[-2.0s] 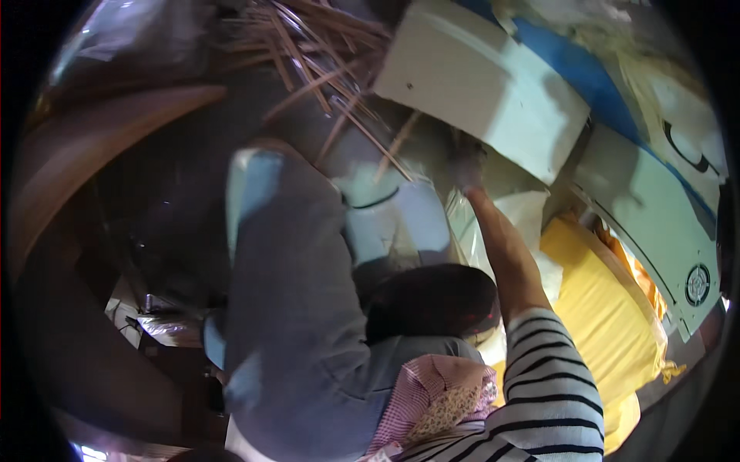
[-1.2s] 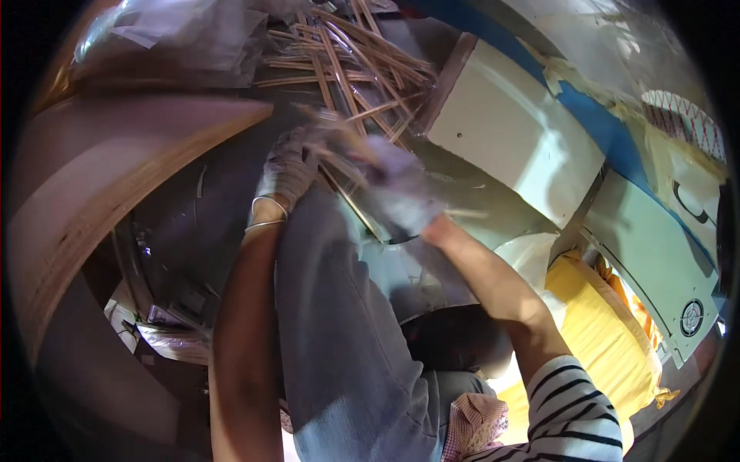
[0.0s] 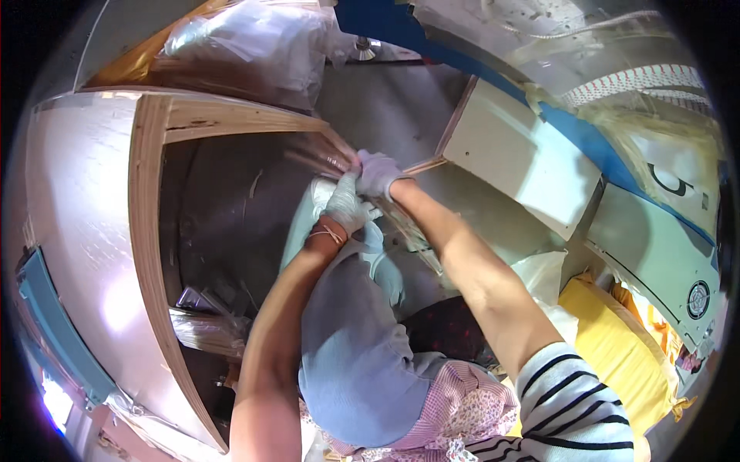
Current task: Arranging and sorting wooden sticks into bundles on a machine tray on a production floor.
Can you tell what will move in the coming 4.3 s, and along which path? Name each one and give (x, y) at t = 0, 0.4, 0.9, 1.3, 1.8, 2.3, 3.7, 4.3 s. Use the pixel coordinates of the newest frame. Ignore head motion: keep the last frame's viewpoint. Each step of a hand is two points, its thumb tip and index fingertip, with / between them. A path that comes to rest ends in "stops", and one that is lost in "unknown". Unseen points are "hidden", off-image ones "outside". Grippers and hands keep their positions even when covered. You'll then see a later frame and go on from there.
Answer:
loose bunch of plastic-wrapped chopsticks: (358, 185) (347, 202) outside (83, 374) (112, 371) (145, 373) (107, 334) (107, 334)
left hand: (357, 167)/(368, 168) (335, 171)/(359, 173) outside/(486, 370) (60, 386)/(57, 362) (103, 384)/(97, 364) (120, 374)/(96, 359) (249, 390)/(247, 371) (82, 362)/(104, 368)
right hand: (356, 173)/(362, 161) (368, 215)/(357, 183) unknown

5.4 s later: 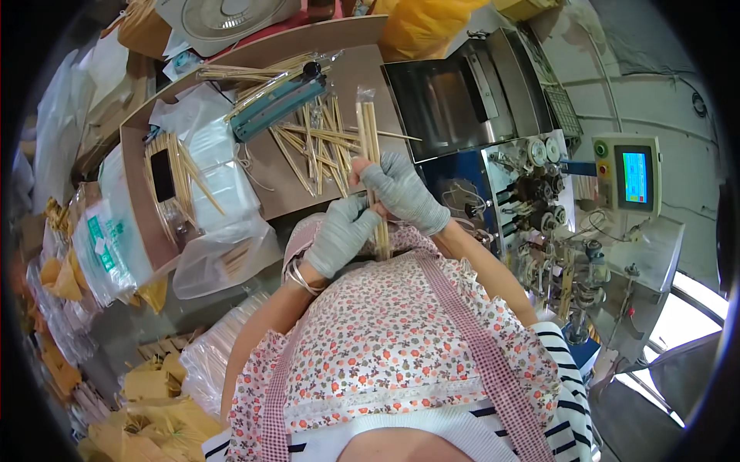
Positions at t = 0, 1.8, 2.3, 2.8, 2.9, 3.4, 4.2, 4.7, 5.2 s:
few wooden chopsticks: (373, 173) (427, 93) hidden hidden hidden hidden hidden hidden hidden
bundle of bare wooden chopsticks: hidden hidden (390, 163) (340, 155) (340, 180) (333, 178) (370, 174) (389, 162) (426, 150)
empty clear plastic wrappers: hidden (326, 227) (322, 147) (296, 196) (304, 196) (299, 188) (310, 161) (296, 154) (206, 190)
left hand: (384, 211)/(386, 210) (310, 218)/(320, 223) (335, 139)/(340, 140) (283, 185)/(291, 183) (296, 186)/(303, 183) (293, 179)/(298, 177) (317, 149)/(333, 154) (296, 141)/(311, 140) (192, 172)/(202, 163)
right hand: (363, 165)/(357, 181) (396, 81)/(394, 78) (397, 167)/(394, 162) (334, 155)/(337, 155) (315, 166)/(321, 173) (308, 174)/(319, 173) (353, 178)/(358, 184) (375, 173)/(380, 181) (420, 155)/(413, 144)

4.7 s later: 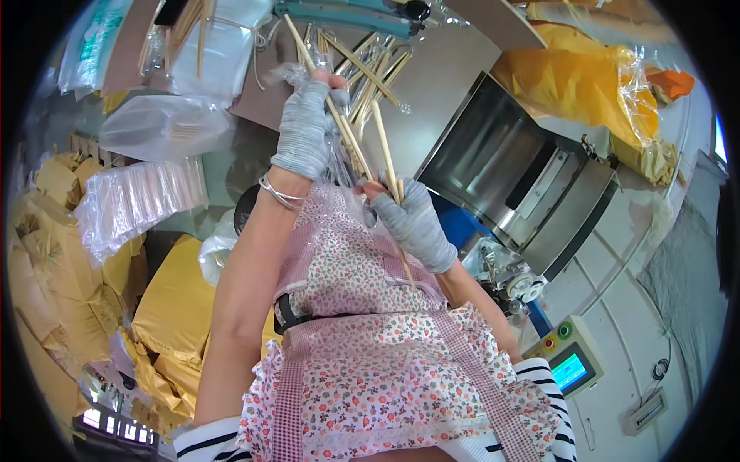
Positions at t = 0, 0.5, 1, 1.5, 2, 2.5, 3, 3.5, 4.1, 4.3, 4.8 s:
bundle of bare wooden chopsticks: (393, 191) (439, 238) (562, 233) (545, 151) (587, 155) (446, 235) (469, 227) (441, 241) (414, 219) (406, 244) (539, 292)
empty clear plastic wrappers: (306, 87) (165, 64) (282, 141) (307, 185) (262, 136) (309, 68) (317, 51) (314, 24) (301, 79) (274, 64) (132, 45)
left hand: (321, 72)/(338, 85) (164, 32)/(184, 26) (320, 163)/(347, 161) (336, 212)/(354, 213) (279, 145)/(281, 147) (322, 70)/(311, 67) (342, 68)/(355, 64) (347, 12)/(362, 24) (335, 65)/(350, 66) (283, 40)/(309, 49) (147, 12)/(151, 23)
right hand: (367, 192)/(366, 198) (428, 237)/(434, 216) (552, 270)/(535, 129) (521, 136)/(487, 145) (619, 112)/(609, 131) (458, 198)/(447, 214) (463, 179)/(448, 179) (400, 236)/(397, 233) (372, 195)/(375, 198) (371, 256)/(368, 238) (519, 312)/(508, 298)

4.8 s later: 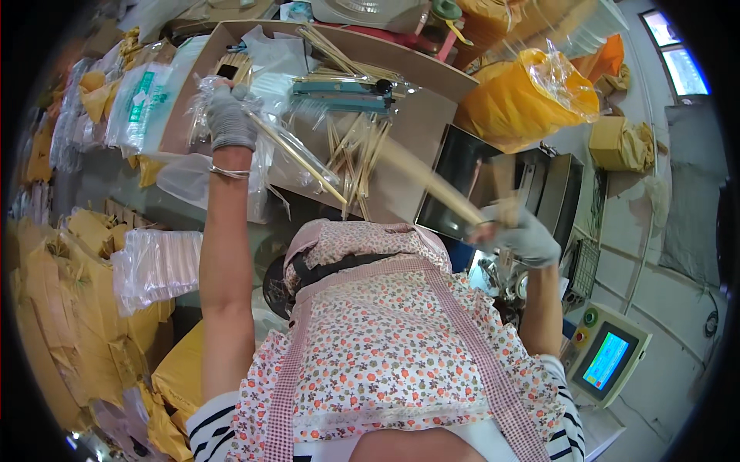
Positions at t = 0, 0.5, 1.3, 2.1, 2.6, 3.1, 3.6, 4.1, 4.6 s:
bundle of bare wooden chopsticks: (497, 214) (377, 192) (444, 173) (406, 144) (436, 87) (439, 102) (439, 163) (419, 170) (411, 151)
empty clear plastic wrappers: (220, 95) (270, 86) (321, 128) (385, 231) (336, 191) (334, 196) (236, 212) (303, 168) (299, 165)
left hand: (229, 78)/(232, 85) (287, 75)/(295, 82) (344, 141)/(348, 127) (404, 256)/(416, 237) (371, 206)/(365, 225) (358, 200)/(367, 197) (238, 207)/(247, 213) (310, 160)/(309, 169) (304, 157)/(301, 162)
right hand: (489, 235)/(477, 231) (372, 213)/(369, 214) (432, 168)/(423, 186) (390, 154)/(397, 158) (404, 93)/(403, 110) (415, 99)/(404, 109) (431, 156)/(432, 161) (416, 163)/(432, 168) (423, 117)/(433, 116)

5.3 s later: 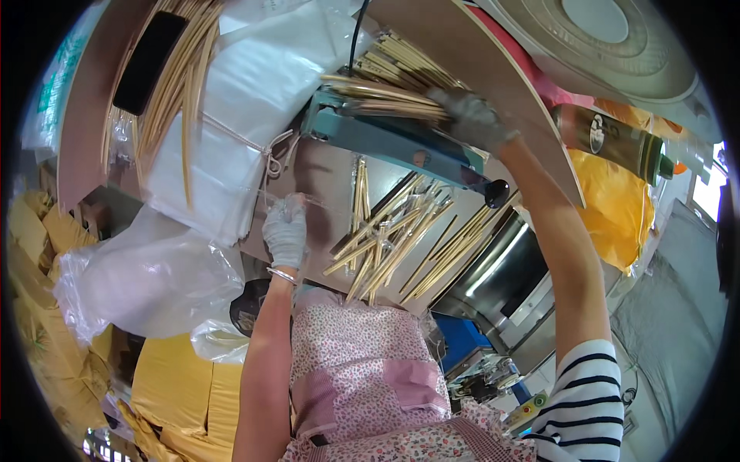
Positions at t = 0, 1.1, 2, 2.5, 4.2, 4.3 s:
empty clear plastic wrappers: (289, 208) (341, 248) (325, 228) (413, 336) (425, 331) (428, 329)
neat bunch of plastic-wrapped chopsticks: (393, 98) hidden hidden (527, 233) stops
small bundle of wooden chopsticks: hidden (416, 240) (450, 252) (457, 302) (489, 311) (487, 307)
left hand: (301, 198)/(296, 201) (384, 256)/(355, 216) (364, 223)/(356, 213) (434, 337)/(435, 330) (444, 343)/(429, 347) (446, 341)/(431, 347)
right hand: (448, 126)/(444, 102) (420, 244)/(440, 237) (468, 232)/(459, 231) (466, 290)/(457, 284) (519, 302)/(510, 301) (508, 304)/(498, 302)

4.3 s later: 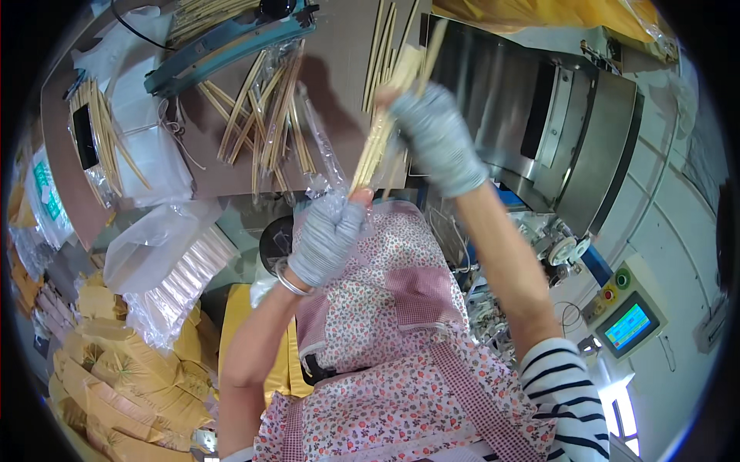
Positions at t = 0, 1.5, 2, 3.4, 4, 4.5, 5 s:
empty clear plastic wrappers: (333, 185) (296, 136) (289, 129) (301, 187) (290, 171) (278, 183) (278, 186)
small bundle of wooden chopsticks: (387, 121) (352, 82) (329, 103) (352, 126) (331, 131) (409, 58) (335, 128)
left hand: (364, 193)/(363, 210) (319, 131)/(328, 130) (312, 126)/(322, 134) (329, 184)/(330, 187) (313, 162)/(321, 168) (300, 177)/(309, 189) (308, 182)/(312, 195)
right hand: (387, 96)/(384, 104) (334, 50)/(338, 61) (306, 100)/(308, 110) (327, 100)/(336, 111) (309, 135)/(311, 151) (425, 27)/(413, 33) (308, 102)/(312, 118)

